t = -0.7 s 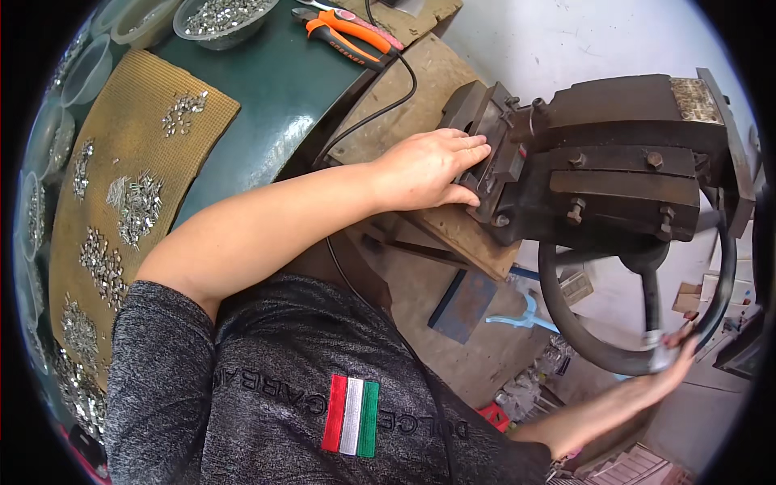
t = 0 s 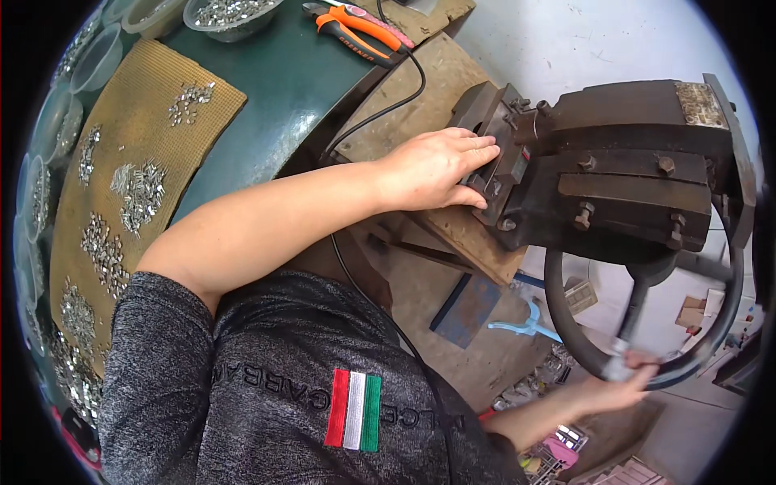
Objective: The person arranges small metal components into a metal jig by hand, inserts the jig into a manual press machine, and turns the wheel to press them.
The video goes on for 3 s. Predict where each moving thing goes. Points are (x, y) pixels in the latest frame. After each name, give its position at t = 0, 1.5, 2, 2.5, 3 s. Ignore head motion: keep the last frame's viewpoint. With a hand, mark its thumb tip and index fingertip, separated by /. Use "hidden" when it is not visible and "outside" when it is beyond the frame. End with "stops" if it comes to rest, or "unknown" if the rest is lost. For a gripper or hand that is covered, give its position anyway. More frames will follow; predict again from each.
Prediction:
dark hinged metal jig: (492, 154) (120, 391) (176, 272) (173, 295) (145, 329)
left hand: (477, 206)/(493, 148) (126, 409)/(119, 396) (190, 268)/(161, 265) (179, 325)/(148, 310) (143, 393)/(117, 400)
right hand: (658, 359)/(662, 354) (175, 230)/(150, 221) (184, 252)/(164, 233) (201, 263)/(167, 246) (195, 273)/(159, 257)

